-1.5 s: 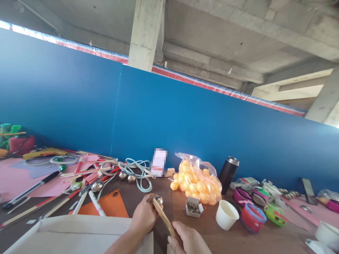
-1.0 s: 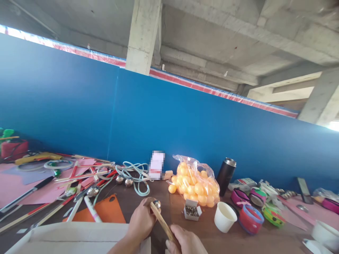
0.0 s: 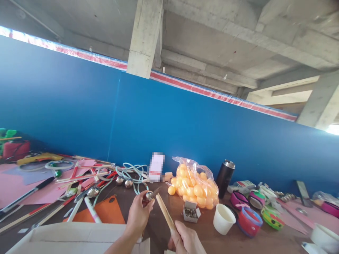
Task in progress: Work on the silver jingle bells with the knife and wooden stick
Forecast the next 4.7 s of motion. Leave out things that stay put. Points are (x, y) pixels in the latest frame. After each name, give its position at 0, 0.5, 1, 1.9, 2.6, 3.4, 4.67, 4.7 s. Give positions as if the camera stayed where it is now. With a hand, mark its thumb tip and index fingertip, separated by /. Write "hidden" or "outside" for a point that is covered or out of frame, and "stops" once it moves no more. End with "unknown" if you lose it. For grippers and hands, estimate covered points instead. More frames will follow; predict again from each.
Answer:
small knife with dark blade: (157, 191) (158, 192) (159, 189) (160, 189) (154, 194) (154, 194) stops

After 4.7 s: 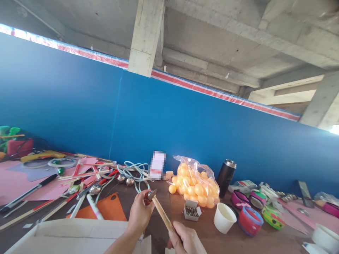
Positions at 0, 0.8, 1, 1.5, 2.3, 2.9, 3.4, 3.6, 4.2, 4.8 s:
silver jingle bell: (150, 195) (154, 199) (155, 199) (154, 200) (155, 201) (158, 205) (157, 205) (157, 205) (151, 197) (150, 195)
wooden stick: (164, 214) (162, 219) (162, 219) (162, 221) (162, 221) (166, 226) (164, 224) (164, 224) (169, 214) (169, 211)
small knife with dark blade: (153, 194) (150, 197) (150, 198) (149, 199) (150, 199) (153, 202) (152, 202) (152, 202) (158, 192) (159, 191)
left hand: (154, 200)/(152, 192) (155, 200)/(153, 192) (156, 201)/(154, 194) (155, 202)/(154, 195) (155, 204)/(154, 196) (156, 208)/(158, 201) (155, 210)/(156, 202) (156, 208)/(157, 200) (154, 199)/(151, 192) (155, 197)/(151, 191)
right hand: (170, 229)/(171, 241) (168, 232)/(168, 243) (168, 233)/(169, 244) (169, 235)/(170, 246) (170, 237)/(171, 245) (176, 245)/(174, 247) (177, 243)/(176, 248) (176, 242)/(175, 246) (175, 230)/(177, 238) (175, 227)/(177, 236)

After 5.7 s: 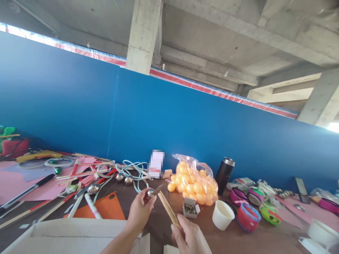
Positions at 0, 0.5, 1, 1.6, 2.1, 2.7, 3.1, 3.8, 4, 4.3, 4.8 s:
small knife with dark blade: (158, 190) (157, 191) (158, 190) (155, 193) (153, 196) (154, 194) (154, 193) (155, 193) (155, 193) (157, 192) (158, 189)

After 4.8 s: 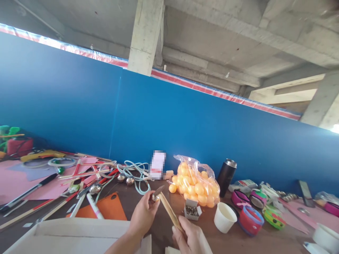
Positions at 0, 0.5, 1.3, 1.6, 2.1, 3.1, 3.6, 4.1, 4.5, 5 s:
silver jingle bell: (156, 198) (156, 197) (157, 198) (156, 200) (157, 202) (158, 203) stops
wooden stick: (171, 212) (167, 214) (167, 217) (166, 221) (166, 222) (165, 221) (165, 223) stops
small knife with dark blade: (159, 190) (155, 194) (154, 196) (152, 199) (152, 200) stops
left hand: (157, 200)/(156, 194) (157, 201)/(156, 195) (156, 204)/(156, 195) (157, 203)/(157, 197) (157, 204)/(158, 199) (158, 208)/(157, 200) (158, 208)/(157, 202) stops
right hand: (175, 227)/(178, 235) (175, 229)/(179, 237) (174, 233)/(176, 239) (174, 237)/(174, 241) (175, 238)/(174, 241) (177, 240)/(177, 245) stops

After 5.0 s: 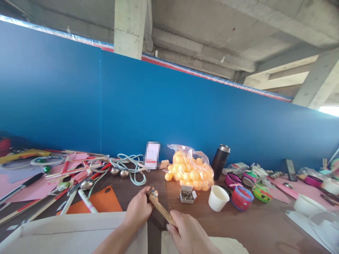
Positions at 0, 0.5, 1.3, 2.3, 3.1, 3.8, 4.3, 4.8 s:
right hand: (175, 224)/(174, 227) (175, 226)/(174, 229) (174, 228)/(174, 230) (174, 229)/(175, 231) (173, 231)/(174, 232) stops

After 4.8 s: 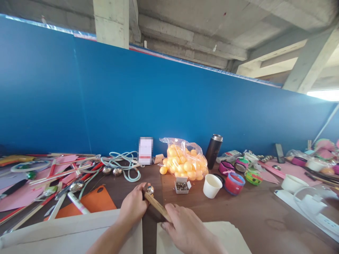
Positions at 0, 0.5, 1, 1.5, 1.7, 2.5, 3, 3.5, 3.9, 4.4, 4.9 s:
silver jingle bell: (150, 190) (150, 190) (150, 190) (150, 190) (150, 190) (151, 190) (150, 190) (146, 183) (145, 182) stops
wooden stick: (158, 207) (158, 207) (158, 207) (158, 207) (158, 207) (159, 206) (158, 207) (162, 191) stops
small knife with dark blade: (145, 188) (145, 188) (145, 188) (146, 188) (145, 188) (146, 188) (146, 188) (151, 175) (152, 172) stops
left hand: (147, 195)/(149, 187) (147, 196)/(150, 187) (147, 195)/(150, 188) (147, 195)/(150, 187) (147, 195)/(150, 188) (147, 195)/(150, 187) (148, 195)/(150, 188) (147, 186)/(145, 179) (146, 185)/(144, 178) (146, 184)/(144, 177) (146, 182)/(144, 177)
right hand: (169, 223)/(170, 222) (168, 223)/(170, 222) (168, 223)/(170, 222) (168, 224)/(170, 222) (168, 223)/(170, 221) (169, 223)/(170, 222) (170, 223)/(170, 221) (171, 204)/(172, 211) stops

